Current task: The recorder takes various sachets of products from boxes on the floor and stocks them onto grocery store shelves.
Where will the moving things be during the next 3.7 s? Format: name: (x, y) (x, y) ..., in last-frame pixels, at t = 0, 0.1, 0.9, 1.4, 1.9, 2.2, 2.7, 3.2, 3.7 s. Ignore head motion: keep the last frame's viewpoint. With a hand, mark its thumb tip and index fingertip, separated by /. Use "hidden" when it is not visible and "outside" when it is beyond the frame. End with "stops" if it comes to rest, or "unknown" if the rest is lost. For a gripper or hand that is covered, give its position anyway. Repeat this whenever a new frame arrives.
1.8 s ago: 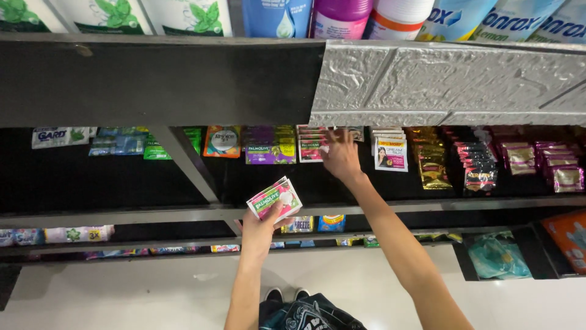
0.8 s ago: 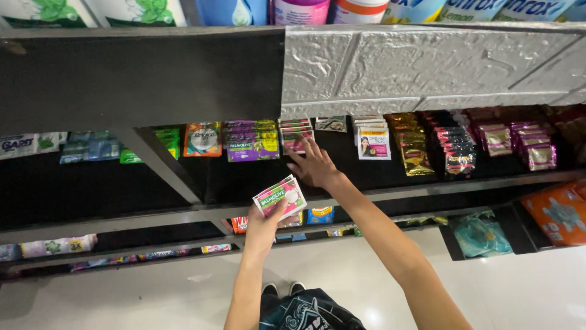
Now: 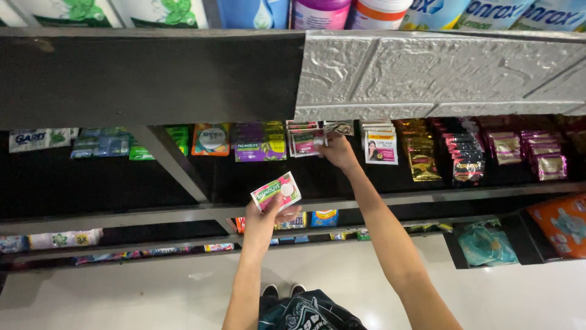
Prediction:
small stack of pink Palmolive sachets: (277, 193) (276, 194) (278, 198) (284, 193) (308, 151) stops
left hand: (280, 195)/(284, 188) (280, 195)/(284, 189) (280, 198)/(285, 192) (282, 195)/(286, 187) (288, 200)/(291, 190) (285, 200)/(288, 192) (292, 201)/(295, 193) (297, 156)/(282, 146) (300, 156)/(290, 148)
right hand: (317, 146)/(320, 138) (312, 151)/(317, 138) (298, 172)/(294, 151) (304, 168)/(303, 157) (317, 149)/(321, 147) (316, 152)/(321, 130) (302, 179)/(296, 160) (319, 149)/(326, 140) (313, 165)/(324, 146)

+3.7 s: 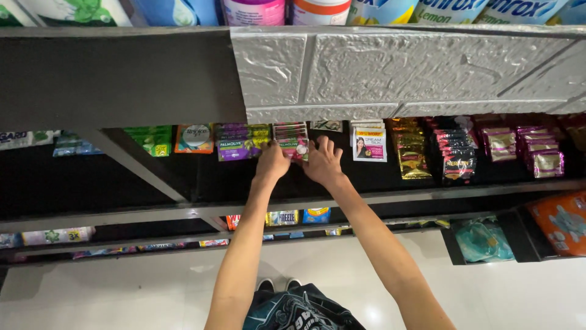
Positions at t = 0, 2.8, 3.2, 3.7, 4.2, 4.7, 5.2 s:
left hand: (287, 154)/(277, 145) outside unknown
right hand: (300, 163)/(311, 144) outside unknown

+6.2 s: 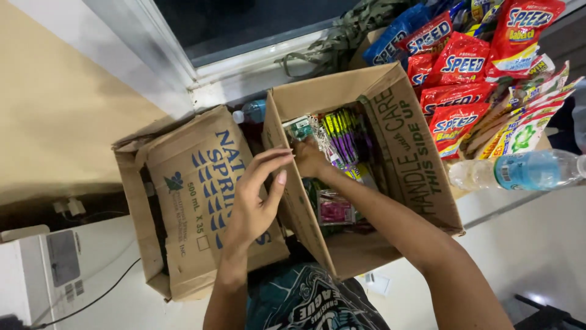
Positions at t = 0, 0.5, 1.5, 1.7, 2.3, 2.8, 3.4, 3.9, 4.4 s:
stack of pink Palmolive sachets: hidden (310, 162) (314, 188) (320, 206) (339, 240) outside outside outside outside
left hand: (286, 172)/(291, 157) (286, 173)/(292, 158) (311, 193)/(329, 170) (316, 219)/(335, 183) (330, 218)/(342, 187) outside outside outside outside
right hand: (283, 165)/(285, 146) (307, 152)/(317, 153) (309, 251)/(333, 203) (307, 245)/(339, 209) (330, 260)/(365, 229) outside outside outside outside

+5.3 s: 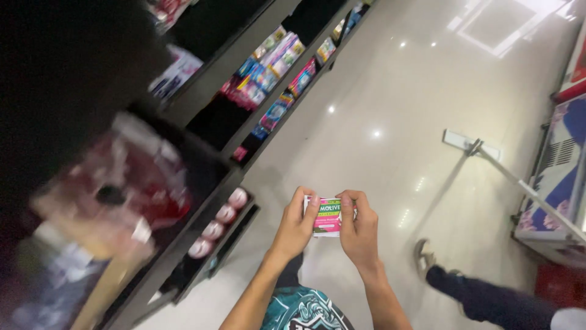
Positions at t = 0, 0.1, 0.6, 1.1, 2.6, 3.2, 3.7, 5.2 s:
stack of pink Palmolive sachets: (327, 216) (340, 184) (398, 73) outside outside outside outside outside
left hand: (317, 197)/(317, 200) (335, 166)/(333, 170) (391, 53)/(386, 62) outside outside outside outside outside
right hand: (345, 197)/(339, 198) (358, 166)/(352, 168) (410, 55)/(404, 59) outside outside outside outside outside

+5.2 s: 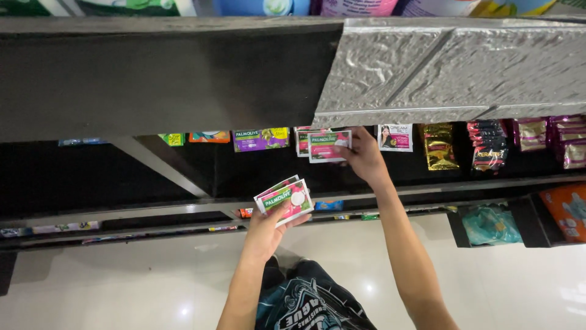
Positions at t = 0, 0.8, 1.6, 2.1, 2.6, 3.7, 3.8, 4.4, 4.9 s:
pink Palmolive sachet: (330, 147) (315, 150) (314, 147) (316, 148) hidden hidden hidden hidden hidden
pink Palmolive sachet: hidden hidden hidden (298, 201) (321, 152) (315, 153) (315, 153) (317, 153) hidden
pink Palmolive sachet: hidden hidden hidden hidden hidden hidden hidden (304, 199) (319, 158)
right hand: (335, 151)/(341, 135) (315, 171)/(305, 156) (312, 170)/(302, 151) (310, 203)/(311, 167) (331, 155)/(339, 134) (320, 178)/(306, 157) (319, 179)/(304, 156) (309, 206)/(308, 171) (318, 161)/(327, 142)

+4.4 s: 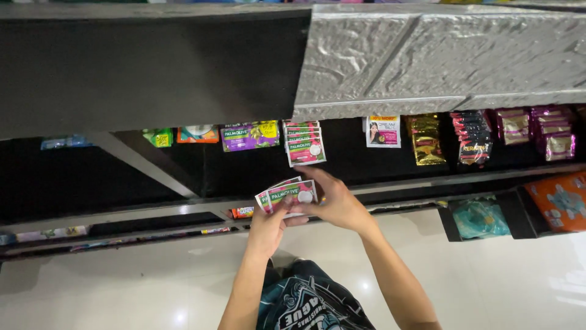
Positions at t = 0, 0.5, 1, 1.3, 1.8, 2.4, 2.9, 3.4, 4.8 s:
stack of pink Palmolive sachets: (279, 196) (279, 197) (277, 199) (279, 200) (282, 202) (317, 155) (307, 156) (303, 155) (301, 169)
pink Palmolive sachet: (294, 198) (308, 157) (306, 156) (306, 158) (304, 153) hidden hidden hidden hidden
left hand: (287, 198)/(290, 187) (278, 196)/(284, 186) (277, 198)/(282, 188) (278, 198)/(285, 189) (280, 200)/(287, 189) (287, 194)/(286, 181) (295, 170)/(293, 159) (314, 170)/(298, 153) (278, 236)/(255, 186)
right hand: (299, 204)/(297, 169) (308, 159)/(316, 140) (310, 164)/(309, 144) (304, 179)/(293, 162) (298, 172)/(294, 154) (323, 156)/(324, 148) (317, 157)/(315, 138) (314, 173)/(308, 163) (318, 255)/(299, 234)

